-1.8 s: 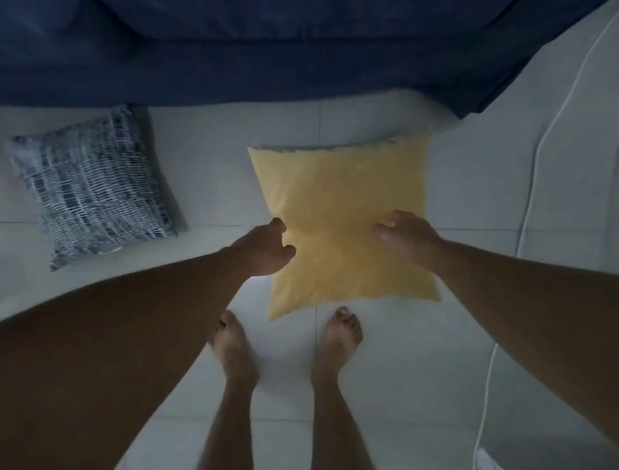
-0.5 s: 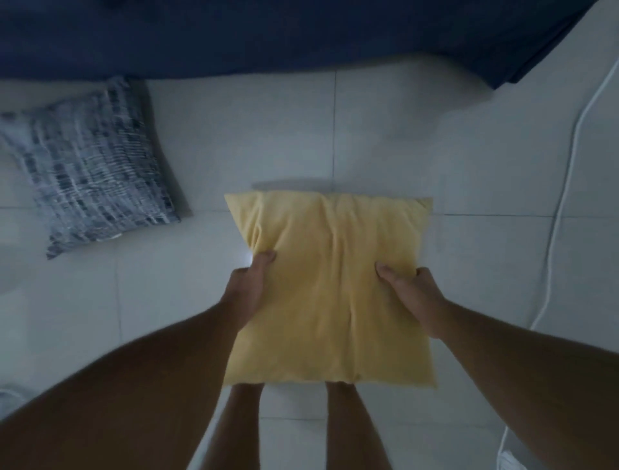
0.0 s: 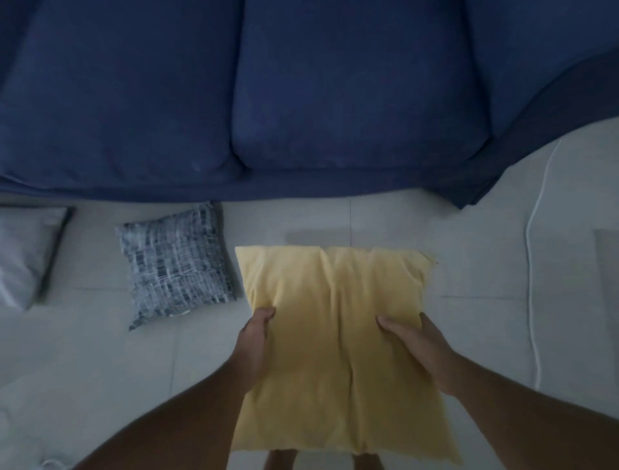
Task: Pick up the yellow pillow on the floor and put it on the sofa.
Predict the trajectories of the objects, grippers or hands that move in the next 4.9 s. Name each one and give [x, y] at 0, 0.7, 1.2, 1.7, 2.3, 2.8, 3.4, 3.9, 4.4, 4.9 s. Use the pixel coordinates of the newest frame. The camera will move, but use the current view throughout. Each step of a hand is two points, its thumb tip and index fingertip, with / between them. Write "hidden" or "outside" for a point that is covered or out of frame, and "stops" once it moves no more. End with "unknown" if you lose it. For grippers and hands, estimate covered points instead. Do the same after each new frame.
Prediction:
yellow pillow: [340, 349] [386, 132] outside hidden hidden outside outside outside outside outside
left hand: [275, 307]/[281, 320] [197, 17]/[229, 83] unknown
right hand: [374, 313]/[397, 308] outside/[531, 14] unknown

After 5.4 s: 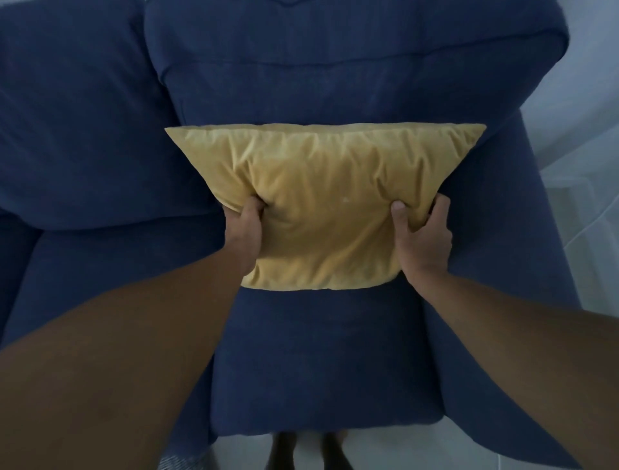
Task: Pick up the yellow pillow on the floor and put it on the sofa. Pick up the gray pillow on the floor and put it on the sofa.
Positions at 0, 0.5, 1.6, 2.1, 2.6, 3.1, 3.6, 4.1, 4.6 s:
yellow pillow: [326, 202] [320, 198] [315, 190] [315, 190] [315, 190] [315, 190] [315, 190] hidden hidden
left hand: [260, 196]/[237, 191] [213, 157]/[195, 165] [307, 167]/[308, 123] [270, 161]/[243, 127] [197, 261]/[177, 227] [60, 427]/[47, 399] outside outside outside
right hand: [398, 202]/[421, 201] [431, 157]/[458, 158] [352, 176]/[356, 135] [392, 155]/[403, 136] [317, 203]/[323, 186] [118, 342]/[130, 309] outside outside outside

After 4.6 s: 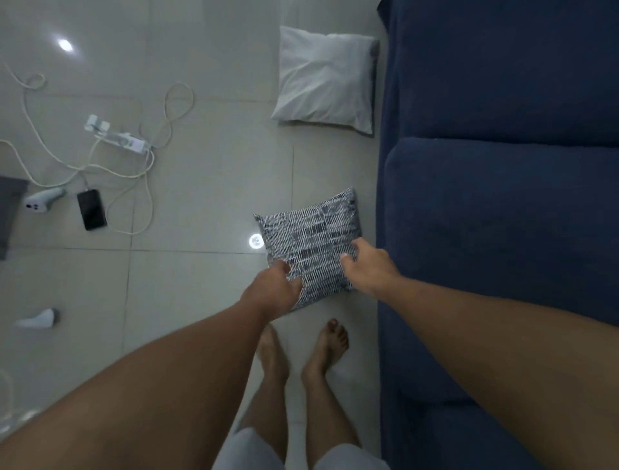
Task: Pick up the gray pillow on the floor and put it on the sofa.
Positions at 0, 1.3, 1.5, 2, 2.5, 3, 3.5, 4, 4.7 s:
gray patterned pillow: [309, 248] [307, 248] [304, 254] [293, 260] [283, 226] [314, 134] outside hidden hidden
left hand: [300, 279]/[286, 269] [278, 244]/[272, 255] [270, 241]/[265, 252] [257, 235]/[258, 246] [234, 194]/[240, 207] [242, 64]/[245, 86] outside unknown
right hand: [344, 253]/[352, 239] [323, 254]/[338, 260] [318, 245]/[349, 252] [309, 242]/[334, 248] [309, 200]/[347, 204] [369, 68]/[425, 90] outside unknown

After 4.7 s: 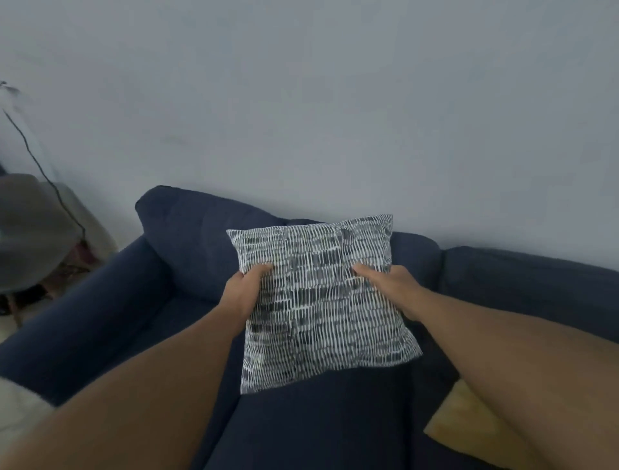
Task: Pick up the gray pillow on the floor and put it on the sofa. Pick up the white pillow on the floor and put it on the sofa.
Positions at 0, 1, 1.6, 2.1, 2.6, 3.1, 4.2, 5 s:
gray patterned pillow: [319, 300] [348, 337] [344, 340] [346, 331] [345, 325] [345, 320] stops
left hand: [268, 263]/[265, 275] [308, 276]/[298, 289] [308, 299]/[305, 302] [306, 290]/[301, 297] [302, 270]/[300, 273] [330, 302]/[332, 284] [281, 347]/[279, 332] [77, 454]/[76, 443]
right hand: [348, 260]/[369, 268] [371, 312]/[410, 317] [367, 324]/[396, 325] [374, 320]/[398, 323] [389, 306]/[407, 304] [377, 318]/[386, 300] [318, 337]/[323, 326] [125, 406]/[134, 385]

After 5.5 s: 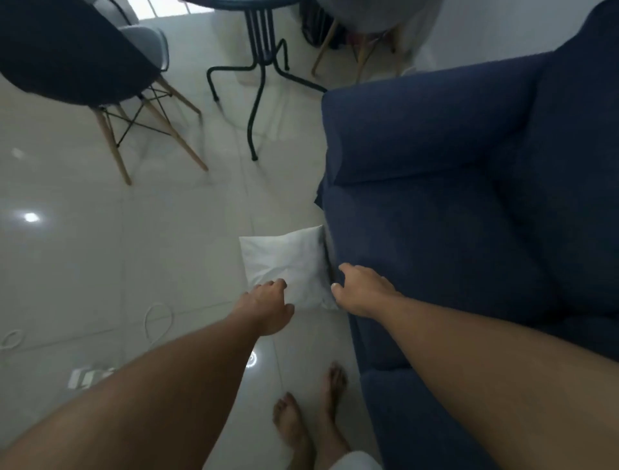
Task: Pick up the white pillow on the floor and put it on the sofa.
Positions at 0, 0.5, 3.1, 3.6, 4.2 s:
white pillow: [288, 268] [288, 268] [272, 243] [310, 213] [397, 170]
left hand: [292, 303]/[282, 284] [274, 285]/[263, 277] [222, 222]/[229, 235] [260, 174]/[265, 183] [348, 93]/[345, 101]
right hand: [336, 281]/[342, 267] [305, 264]/[315, 257] [305, 223]/[317, 229] [367, 197]/[374, 210] [504, 170]/[488, 187]

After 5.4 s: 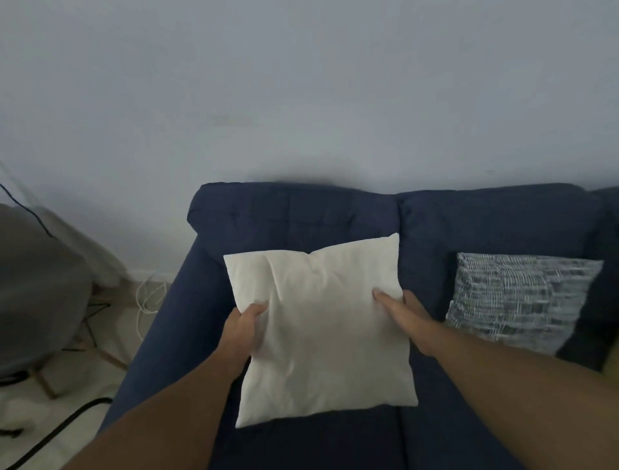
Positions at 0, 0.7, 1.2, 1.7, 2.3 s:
white pillow: [322, 331] [307, 303] [317, 289] [319, 287] [320, 286]
left hand: [265, 306]/[260, 307] [256, 271]/[262, 285] [265, 264]/[268, 273] [270, 266]/[272, 274] [310, 275]/[307, 253]
right hand: [374, 286]/[391, 295] [358, 293]/[366, 299] [372, 288]/[369, 294] [371, 286]/[372, 296] [355, 274]/[352, 259]

